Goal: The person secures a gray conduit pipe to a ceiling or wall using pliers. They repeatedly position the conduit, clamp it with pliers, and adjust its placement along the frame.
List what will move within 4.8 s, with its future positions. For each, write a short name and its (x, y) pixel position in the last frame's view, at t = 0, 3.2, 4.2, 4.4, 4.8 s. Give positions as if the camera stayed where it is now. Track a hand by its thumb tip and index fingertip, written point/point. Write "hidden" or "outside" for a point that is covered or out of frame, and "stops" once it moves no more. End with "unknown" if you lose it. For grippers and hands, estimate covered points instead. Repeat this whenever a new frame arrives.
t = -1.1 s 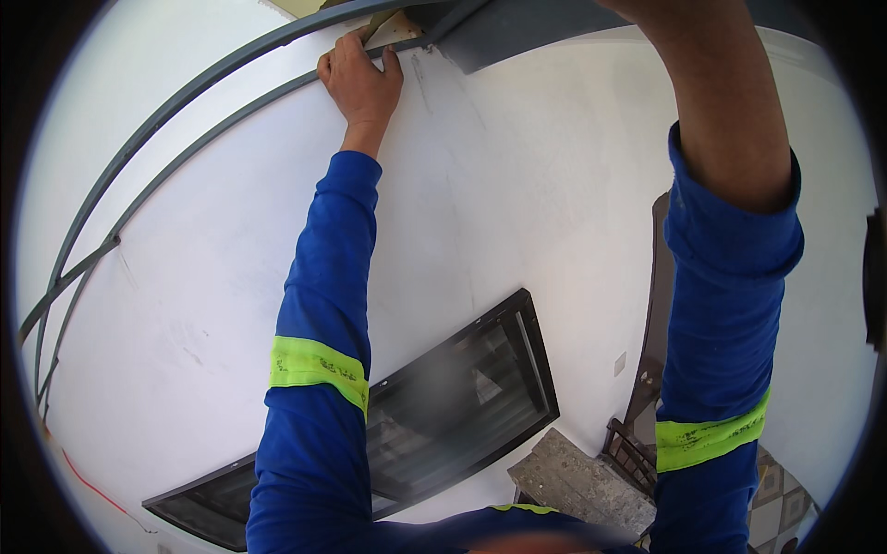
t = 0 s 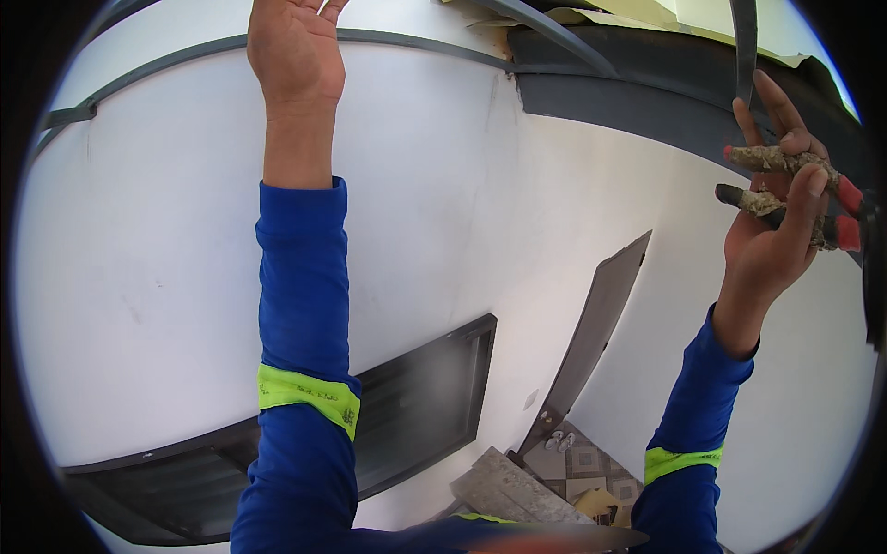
red-handled pliers (snips): (811, 201) (532, 472) (537, 478) stops
right hand: (811, 169)/(774, 138) (508, 486)/(540, 479) (521, 495)/(544, 486) stops

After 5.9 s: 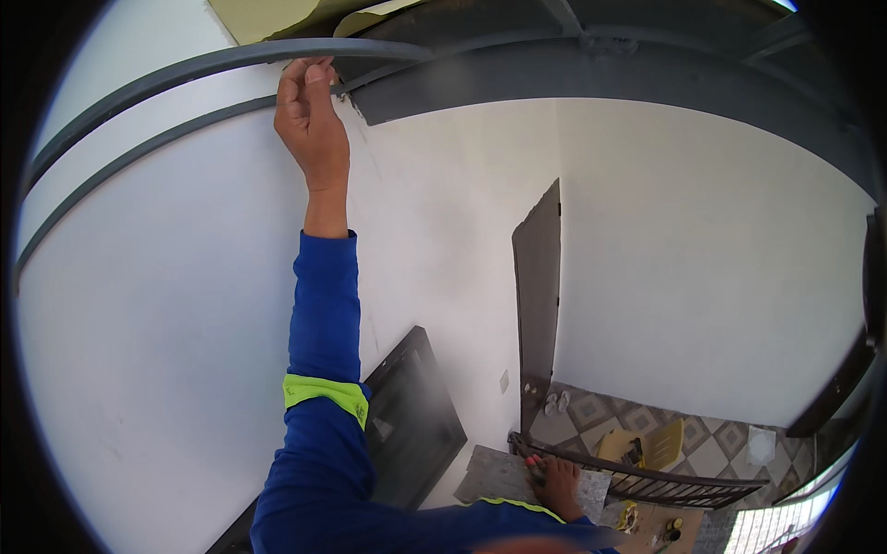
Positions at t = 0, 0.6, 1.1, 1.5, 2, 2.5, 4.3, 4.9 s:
left hand: (303, 68)/(316, 51) (158, 122)/(237, 36) (355, 23)/(321, 16) (349, 23)/(319, 24) (356, 20)/(324, 17) (351, 29)/(327, 15) (350, 14)/(327, 7) (343, 22)/(331, 23)

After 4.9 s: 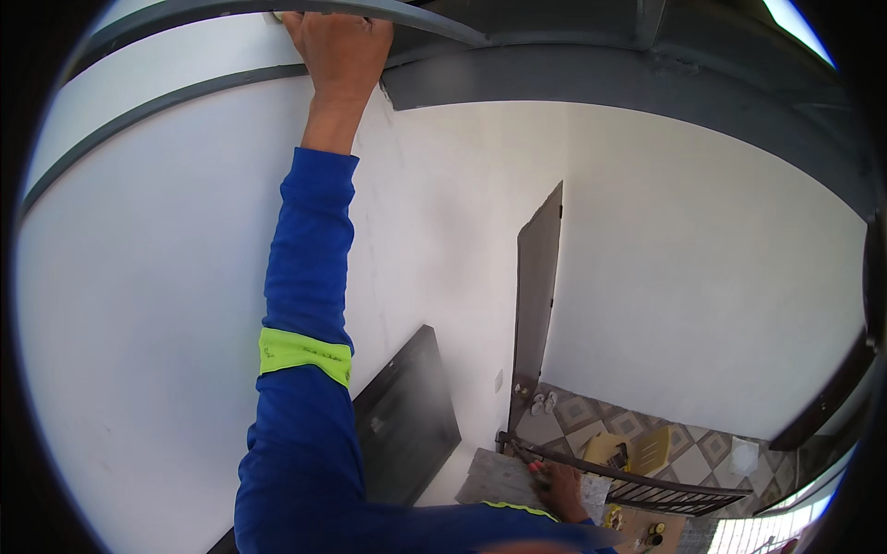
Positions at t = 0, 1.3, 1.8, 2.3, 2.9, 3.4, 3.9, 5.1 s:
red-handled pliers (snips): (536, 468) (538, 32) (550, 17) (525, 4) (546, 3) (555, 13) (554, 15) (561, 15)
right hand: (531, 487)/(544, 466) outside/(531, 35) outside/(548, 20) outside/(533, 16) (550, 32)/(557, 18) (570, 17)/(568, 31) (559, 17)/(554, 17) (564, 49)/(557, 15)

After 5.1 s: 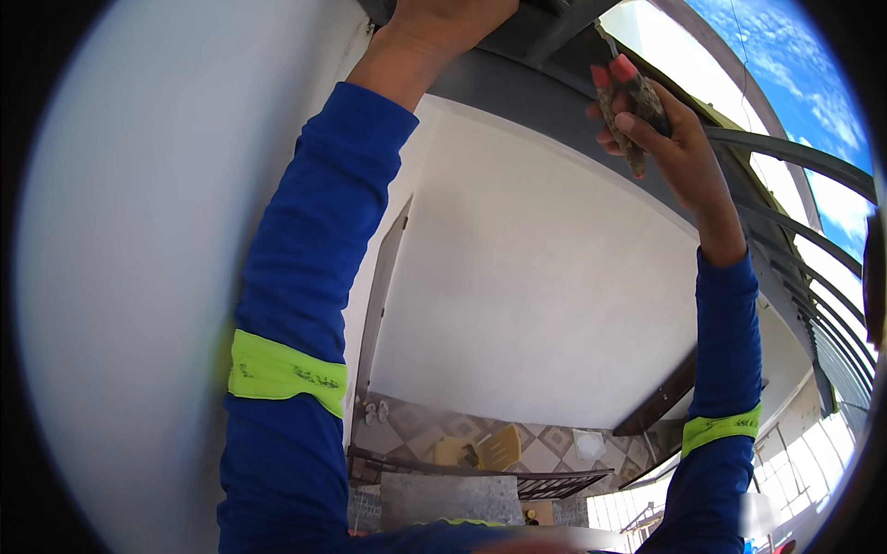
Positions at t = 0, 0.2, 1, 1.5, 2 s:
red-handled pliers (snips): (621, 91) (621, 90) (604, 83) (576, 125) (530, 137)
right hand: (617, 119)/(606, 83) (613, 118)/(609, 87) (600, 106)/(617, 96) (570, 149)/(585, 145) (521, 165)/(521, 160)

